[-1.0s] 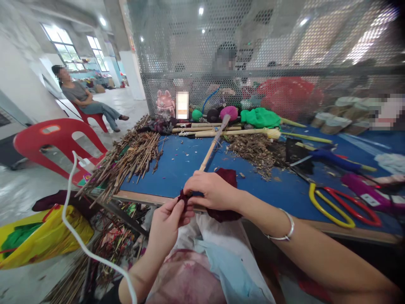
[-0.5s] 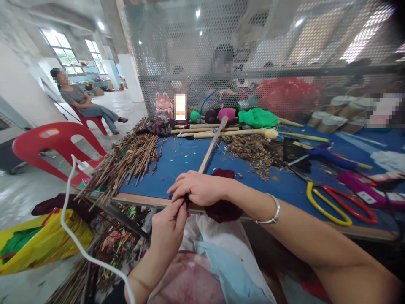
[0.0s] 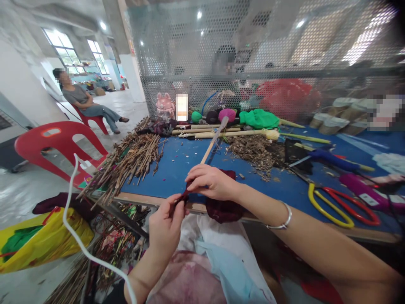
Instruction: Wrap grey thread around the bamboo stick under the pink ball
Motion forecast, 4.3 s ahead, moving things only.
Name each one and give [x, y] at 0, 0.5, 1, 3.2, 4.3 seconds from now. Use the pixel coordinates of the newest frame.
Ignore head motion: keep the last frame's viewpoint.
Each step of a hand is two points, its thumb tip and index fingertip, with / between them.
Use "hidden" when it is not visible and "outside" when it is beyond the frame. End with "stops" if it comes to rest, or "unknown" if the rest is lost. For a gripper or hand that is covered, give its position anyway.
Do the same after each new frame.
bamboo stick with pink ball: [206, 157] [207, 156] [205, 157] [227, 147] [211, 163]
grey thread: hidden hidden hidden [257, 179] [219, 172]
left hand: [181, 205]/[181, 198] [181, 201]/[181, 200] [180, 208]/[184, 199] [237, 147]/[233, 161] [211, 167]/[211, 170]
right hand: [191, 191]/[189, 193] [187, 200]/[187, 201] [185, 196]/[187, 199] [189, 248]/[188, 243] [222, 179]/[221, 185]

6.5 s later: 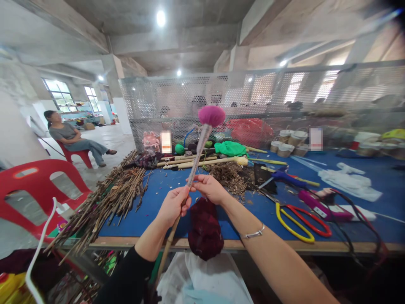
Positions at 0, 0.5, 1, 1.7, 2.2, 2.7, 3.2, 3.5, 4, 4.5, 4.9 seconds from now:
bamboo stick with pink ball: [185, 194] [184, 197] [185, 196] [187, 197] [188, 200] [189, 198] [187, 198] [187, 199] [187, 199] [177, 195] [173, 195]
left hand: [189, 186]/[194, 192] [191, 191]/[188, 195] [193, 191]/[188, 193] [190, 191]/[190, 195] [190, 191]/[193, 198] [191, 192]/[194, 198] [190, 191]/[192, 198] [192, 194]/[189, 199] [194, 196]/[191, 199] [182, 190]/[185, 187] [177, 192]/[180, 186]
right hand: [191, 185]/[188, 181] [188, 188]/[185, 185] [189, 185]/[186, 185] [191, 184]/[187, 185] [191, 189]/[186, 187] [190, 189]/[187, 188] [188, 187]/[186, 186] [187, 188]/[188, 187] [187, 188]/[189, 189] [183, 199]/[185, 192] [191, 198]/[187, 204]

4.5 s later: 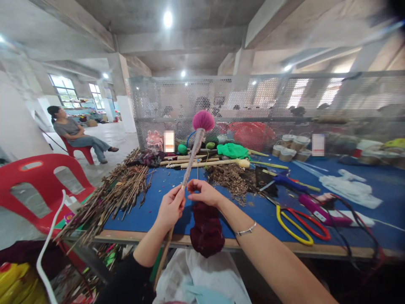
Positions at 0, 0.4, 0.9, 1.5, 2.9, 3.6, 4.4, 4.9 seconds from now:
bamboo stick with pink ball: [181, 193] [178, 192] [178, 191] [158, 184] [157, 189] [147, 186] [128, 188] [164, 187]
grey thread: [197, 177] [198, 181] [195, 210] [184, 189] [204, 176] [245, 186] [309, 171] [176, 182]
left hand: [186, 188]/[188, 186] [182, 189]/[184, 184] [182, 187]/[184, 183] [164, 180]/[167, 175] [162, 184]/[165, 180] [151, 187]/[153, 182] [133, 187]/[136, 183] [169, 179]/[171, 178]
right hand: [186, 197]/[189, 190] [194, 196]/[190, 202] [191, 246]/[185, 235] [170, 201]/[173, 215] [206, 180]/[204, 179] [250, 185]/[248, 185] [313, 161]/[320, 166] [178, 187]/[178, 182]

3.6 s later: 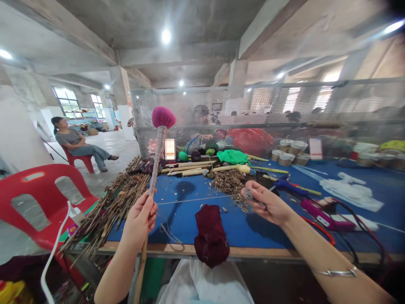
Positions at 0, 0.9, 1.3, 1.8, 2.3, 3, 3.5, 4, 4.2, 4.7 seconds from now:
bamboo stick with pink ball: [151, 196] [133, 198] [168, 196] [150, 197] [133, 197] [171, 198] [142, 198] [155, 198] [174, 200] [158, 197]
grey thread: [247, 193] [307, 177] [180, 191] [235, 180] [305, 166] [185, 183] [274, 183] [212, 178] [186, 209] [208, 201]
left hand: [155, 196]/[156, 191] [138, 197]/[140, 192] [172, 188]/[174, 187] [156, 193]/[156, 191] [139, 190]/[140, 188] [176, 188]/[176, 188] [148, 190]/[148, 191] [163, 190]/[162, 189] [181, 194]/[181, 192] [165, 189]/[165, 185]
right hand: [251, 192]/[250, 192] [310, 167]/[317, 172] [181, 196]/[181, 191] [239, 182]/[240, 179] [309, 164]/[319, 170] [192, 185]/[194, 183] [282, 173]/[293, 173] [221, 158]/[224, 159] [185, 188]/[178, 191] [223, 182]/[227, 185]

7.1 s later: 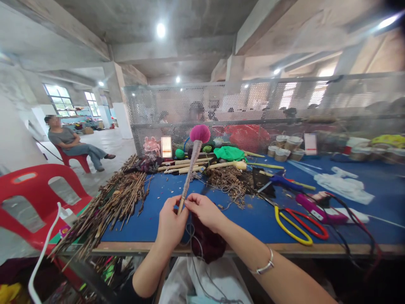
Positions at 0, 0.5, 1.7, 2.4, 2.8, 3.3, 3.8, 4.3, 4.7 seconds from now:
grey thread: [196, 238] [197, 239] [201, 247] [201, 248] [201, 246] [201, 242] stops
left hand: [186, 205]/[186, 199] [186, 201]/[180, 199] [190, 199]/[192, 205] [194, 204]/[190, 205] [192, 204]/[189, 205] [193, 205]/[190, 207] [192, 205]/[189, 208] [192, 204]/[190, 206] [190, 202]/[188, 196]
right hand: [183, 201]/[188, 206] [184, 194]/[192, 198] [187, 194]/[187, 195] [187, 196]/[187, 195] [187, 196]/[188, 195] [186, 195]/[188, 195] [186, 196]/[188, 196] [186, 196]/[188, 196] [183, 197]/[183, 190]

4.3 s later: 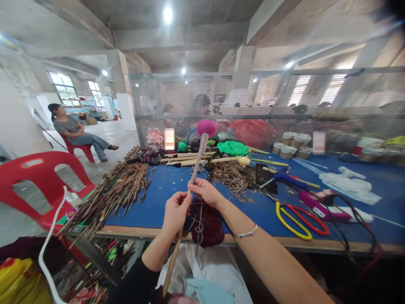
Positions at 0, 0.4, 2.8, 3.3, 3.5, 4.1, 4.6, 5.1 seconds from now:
grey thread: [199, 228] [199, 228] [198, 228] [200, 223] [200, 222] stops
left hand: [194, 194]/[192, 196] [192, 192]/[190, 187] [192, 194]/[188, 187] [189, 187]/[193, 194] [196, 192]/[191, 193] [194, 192]/[192, 195] [194, 193]/[190, 188] [193, 193]/[190, 186]
right hand: [188, 186]/[190, 187] [184, 188]/[185, 181] [192, 185]/[198, 190] [190, 185]/[187, 184] stops

